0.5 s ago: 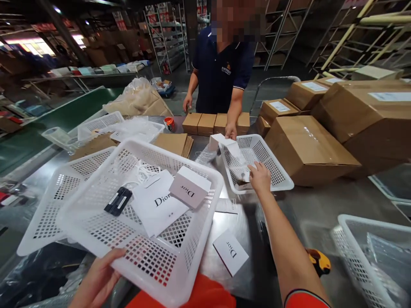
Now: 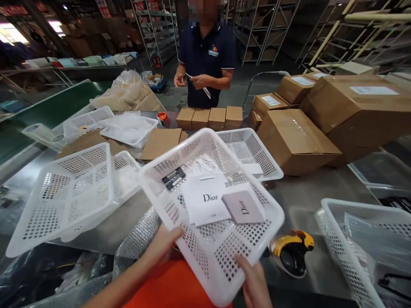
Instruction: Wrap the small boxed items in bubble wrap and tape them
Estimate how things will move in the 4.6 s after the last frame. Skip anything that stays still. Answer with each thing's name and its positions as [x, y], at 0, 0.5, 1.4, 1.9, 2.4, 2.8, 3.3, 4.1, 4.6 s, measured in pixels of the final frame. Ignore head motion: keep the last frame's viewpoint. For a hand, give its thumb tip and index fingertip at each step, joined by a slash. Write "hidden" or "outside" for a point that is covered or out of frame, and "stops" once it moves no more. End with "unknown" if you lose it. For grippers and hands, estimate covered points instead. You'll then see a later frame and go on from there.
white perforated plastic basket: [211, 212] [290, 228] [302, 219] stops
white Dior paper bag: [207, 198] [267, 219] [280, 216] stops
black jewelry insert card: [174, 179] [252, 185] [266, 185] [270, 187] [276, 190] [225, 221] [184, 238] [176, 236] [177, 236]
black jewelry insert card: [197, 188] [256, 179] [271, 183] stops
white Dior box lid: [243, 206] [309, 254] [327, 253] stops
left hand: [188, 229]/[190, 215] [183, 238]/[185, 224] [178, 240]/[184, 228] [180, 241]/[185, 240] [184, 243]/[190, 232] [185, 240]/[187, 238] [182, 244]/[186, 239] [172, 238]/[174, 230] [174, 235]/[174, 231]
right hand: [237, 253]/[235, 242] [272, 277]/[278, 272] [282, 251]/[297, 241] unknown

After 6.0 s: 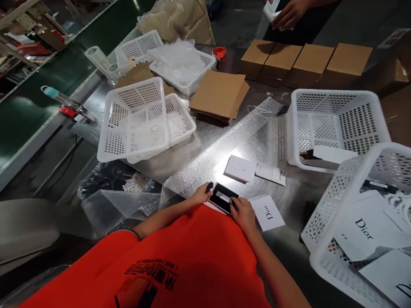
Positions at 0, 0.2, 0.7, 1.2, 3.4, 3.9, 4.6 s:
left hand: [212, 193]/[213, 189] [212, 194]/[214, 190] [214, 196]/[214, 189] [212, 196]/[215, 189] [216, 196]/[216, 194] [218, 196]/[214, 191] [226, 198]/[228, 195]
right hand: [233, 203]/[229, 198] [233, 204]/[230, 199] [233, 199]/[234, 197] [231, 203]/[229, 199] [228, 202]/[226, 200] [228, 201]/[225, 197] [246, 207]/[241, 204]

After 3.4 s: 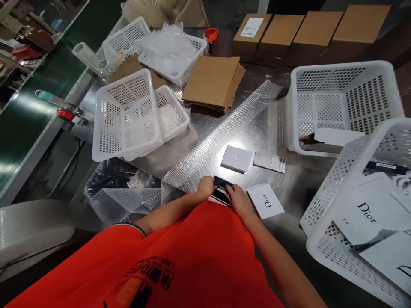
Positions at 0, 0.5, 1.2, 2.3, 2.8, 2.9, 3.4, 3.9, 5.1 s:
small white box base with black lining: [220, 195] [221, 195] [227, 194] [213, 196] [216, 197] [218, 196] [222, 195] [238, 164] hidden
white Dior box lid: [266, 201] [266, 201] [267, 202] [220, 189] [219, 190] [220, 189] [225, 189] [242, 155] [242, 155]
white Dior box lid: [392, 261] [392, 261] [392, 261] [392, 261] [392, 261] [392, 261] [392, 261] outside hidden
left hand: [215, 188]/[215, 186] [216, 187]/[213, 183] [224, 189]/[227, 186] [211, 180]/[214, 187] unknown
right hand: [227, 193]/[225, 191] [227, 192]/[224, 189] [245, 197]/[240, 194] [222, 199]/[222, 183] [223, 200]/[217, 185] [222, 201]/[217, 185] [223, 202]/[225, 182] outside unknown

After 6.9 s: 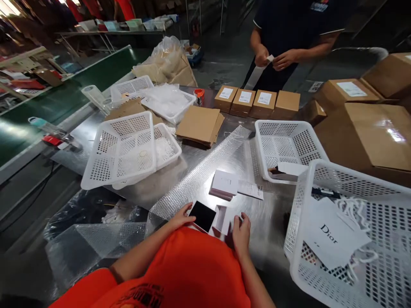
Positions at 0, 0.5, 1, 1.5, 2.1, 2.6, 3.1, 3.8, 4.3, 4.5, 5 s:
black jewelry insert card: [326, 193] [326, 193] [326, 193] [326, 193] [320, 191] [280, 203] [205, 218] [203, 218] [202, 218] [201, 218] [205, 217]
white Dior box lid: [226, 222] [229, 215] [235, 223] [248, 222] stops
small white box base with black lining: [202, 216] [209, 222] [212, 224] [207, 222] stops
left hand: [196, 219]/[195, 203] [203, 216]/[206, 216] [204, 219]/[207, 221] [202, 219]/[205, 223] [202, 227]/[206, 220] [205, 229]/[209, 220] [193, 218]/[193, 211] [194, 218]/[197, 212] stops
right hand: [239, 216]/[241, 213] [234, 221]/[241, 208] [249, 229]/[250, 221] [301, 211]/[296, 202] [331, 195]/[323, 190] [276, 207]/[279, 202] [214, 222]/[208, 217] [210, 225]/[205, 222] [212, 225]/[205, 221] [210, 222]/[206, 221] [211, 221]/[210, 219]

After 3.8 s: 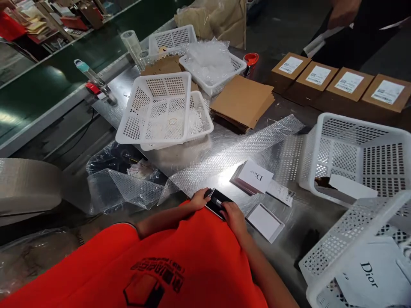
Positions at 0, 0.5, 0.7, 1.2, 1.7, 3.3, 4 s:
right hand: [224, 210]/[220, 207] [225, 212]/[219, 205] [224, 208]/[220, 206] [227, 208]/[225, 206] [223, 208]/[220, 203] [218, 206]/[212, 198] [217, 205]/[214, 202]

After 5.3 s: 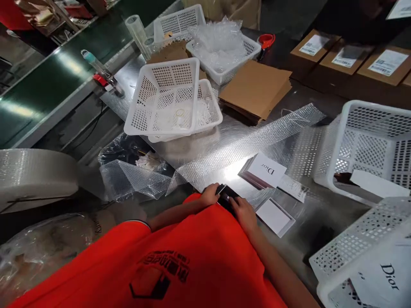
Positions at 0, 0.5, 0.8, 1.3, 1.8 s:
black jewelry insert card: [226, 195] [236, 203] [237, 205] [235, 203] [237, 210]
white Dior box lid: [275, 217] [275, 217] [272, 214] [266, 215] [256, 227]
small white box base with black lining: [226, 199] [235, 206] [236, 207] [233, 204] [236, 212]
left hand: [218, 195]/[222, 190] [231, 198]/[235, 195] [235, 202]/[239, 203] [232, 196]/[233, 197] [246, 213]/[250, 196]
right hand: [234, 204]/[228, 196] [249, 208]/[248, 202] [273, 220]/[281, 214] [262, 229]/[275, 207] [262, 237]/[254, 212]

